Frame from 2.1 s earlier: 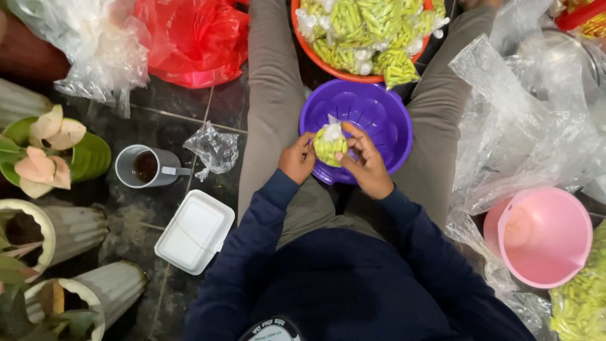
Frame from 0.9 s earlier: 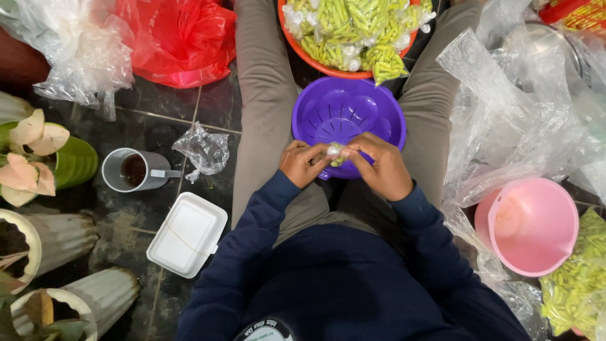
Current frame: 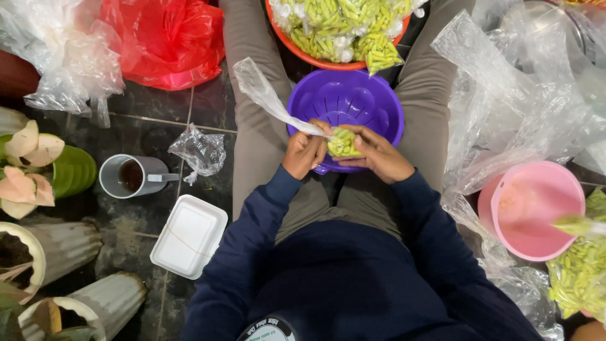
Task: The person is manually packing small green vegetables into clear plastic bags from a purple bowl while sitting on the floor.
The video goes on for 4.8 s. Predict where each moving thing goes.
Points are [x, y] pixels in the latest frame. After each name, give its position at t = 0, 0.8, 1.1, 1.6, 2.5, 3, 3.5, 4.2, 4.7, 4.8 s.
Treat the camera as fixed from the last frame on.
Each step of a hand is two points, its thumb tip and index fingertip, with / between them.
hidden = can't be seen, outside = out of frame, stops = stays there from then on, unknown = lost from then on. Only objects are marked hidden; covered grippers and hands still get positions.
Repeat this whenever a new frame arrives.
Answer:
small clear bag of green chilies: [339, 142] [432, 99] [383, 117] [368, 124] [378, 112] [364, 145] [355, 104] [306, 78] [513, 59] hidden
left hand: [320, 132]/[332, 133] [327, 142]/[341, 130] [330, 153]/[343, 146] [332, 163]/[345, 162] [328, 179]/[338, 178] [327, 179]/[337, 182] [324, 174]/[335, 176] stops
right hand: [356, 137]/[344, 124] [455, 103]/[455, 90] [400, 115]/[408, 104] [385, 113]/[391, 108] [426, 99]/[441, 96] [390, 123]/[392, 97] [597, 246]/outside [320, 105]/[321, 80] [521, 74]/[560, 55] [544, 83]/[597, 61]

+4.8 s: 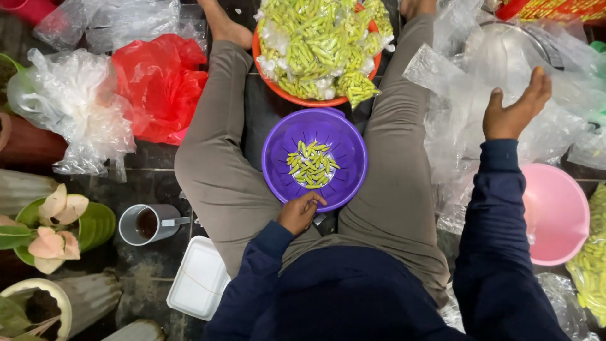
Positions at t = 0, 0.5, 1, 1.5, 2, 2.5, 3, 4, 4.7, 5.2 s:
purple plastic colander: [314, 159] [314, 159] [314, 159] [314, 159] [314, 159] [295, 164] [330, 165] [331, 184] [324, 187] [324, 187]
small clear bag of green chilies: hidden [347, 73] [351, 98] [325, 196] [317, 193] [310, 192] [319, 198] [345, 219] [335, 212] [343, 212]
left hand: [314, 204]/[323, 205] [313, 208]/[324, 207] [312, 206]/[323, 206] [309, 202]/[315, 188] [306, 202]/[311, 185] [306, 206]/[308, 203] [305, 217]/[310, 205] [327, 241]/[331, 235] [333, 224]/[340, 221] [332, 227]/[333, 234]
right hand: [501, 92]/[538, 67] [338, 79]/[345, 54] [354, 104]/[367, 87] [335, 206]/[331, 193] [325, 199]/[320, 188] [334, 156]/[343, 133] [384, 167]/[385, 142] [380, 177]/[380, 149] [345, 211]/[340, 205] [358, 185]/[344, 169]

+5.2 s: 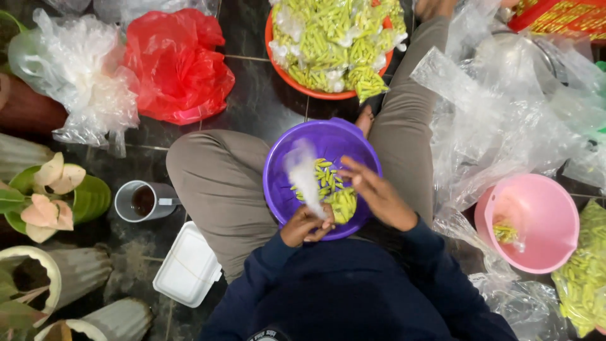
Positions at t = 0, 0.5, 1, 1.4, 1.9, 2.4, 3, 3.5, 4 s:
small clear bag of green chilies: [338, 205] [356, 192] [359, 189] [350, 187] [334, 183] [343, 177] [373, 144] [454, 99] hidden
left hand: [326, 219]/[327, 226] [313, 210]/[324, 207] [317, 215]/[326, 212] [306, 196]/[320, 180] [297, 187]/[317, 183] [288, 183]/[319, 182] [283, 186]/[296, 168] [288, 188]/[303, 172] [297, 190]/[308, 175]
right hand: [357, 177]/[343, 161] [374, 184]/[369, 166] [385, 176]/[375, 173] [376, 183]/[377, 185] [330, 190]/[332, 184] [351, 173]/[351, 154] [436, 100]/[447, 95] [550, 54]/[555, 46] [585, 116]/outside

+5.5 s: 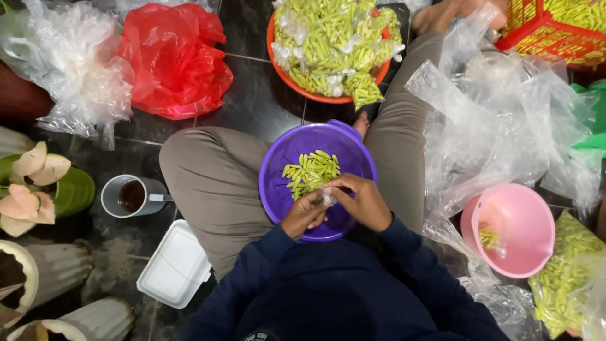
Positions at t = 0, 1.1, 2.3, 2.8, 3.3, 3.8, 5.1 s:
small clear bag of green chilies: [327, 197] [353, 206] [363, 188] [354, 170] [403, 143] hidden hidden
small clear bag of green chilies: [365, 90] [365, 90] [365, 90] [365, 90] [365, 90] [365, 90] [340, 206]
left hand: [324, 206]/[328, 191] [312, 200]/[327, 205] [302, 193]/[313, 171] [296, 190]/[308, 166] [295, 191]/[307, 167] [296, 190]/[310, 167] [318, 198]/[323, 179]
right hand: [328, 191]/[324, 186] [354, 221]/[355, 194] [378, 181]/[386, 178] [398, 178]/[407, 163] [494, 106]/[502, 105] [505, 134]/[550, 117] [331, 186]/[327, 174]

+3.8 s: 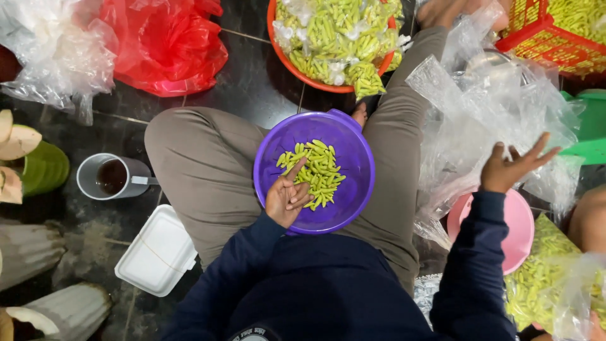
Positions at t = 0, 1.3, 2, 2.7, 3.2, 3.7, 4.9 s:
small clear bag of green chilies: [365, 80] [334, 201] [325, 193] [334, 194] [323, 199] [352, 206] [351, 181]
left hand: [292, 182]/[308, 160] [312, 191]/[318, 172] [324, 198]/[328, 189] [324, 202]/[331, 203] [310, 198]/[317, 197] [301, 193]/[304, 194] [296, 188]/[279, 205]
right hand: [502, 143]/[548, 132] [330, 182]/[326, 168] [327, 189]/[327, 186] [362, 193]/[362, 188] [337, 201]/[341, 153] [359, 210]/[361, 183] [374, 186]/[381, 180]

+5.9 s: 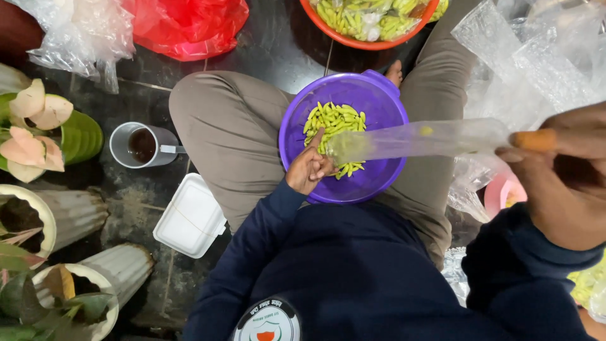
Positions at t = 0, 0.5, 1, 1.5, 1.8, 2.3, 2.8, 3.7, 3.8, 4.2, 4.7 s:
small clear bag of green chilies: hidden hidden hidden hidden [401, 18] [375, 121] [341, 157] [350, 163] [360, 164] [370, 156] [367, 148]
left hand: [319, 159]/[327, 129] [318, 156]/[326, 123] [314, 154]/[325, 123] [313, 157]/[326, 125] [311, 158]/[327, 128] [317, 159]/[329, 127] [323, 163]/[336, 135] [325, 166]/[323, 163] [323, 165]/[321, 160] [322, 162]/[318, 157] [325, 162]/[323, 155]

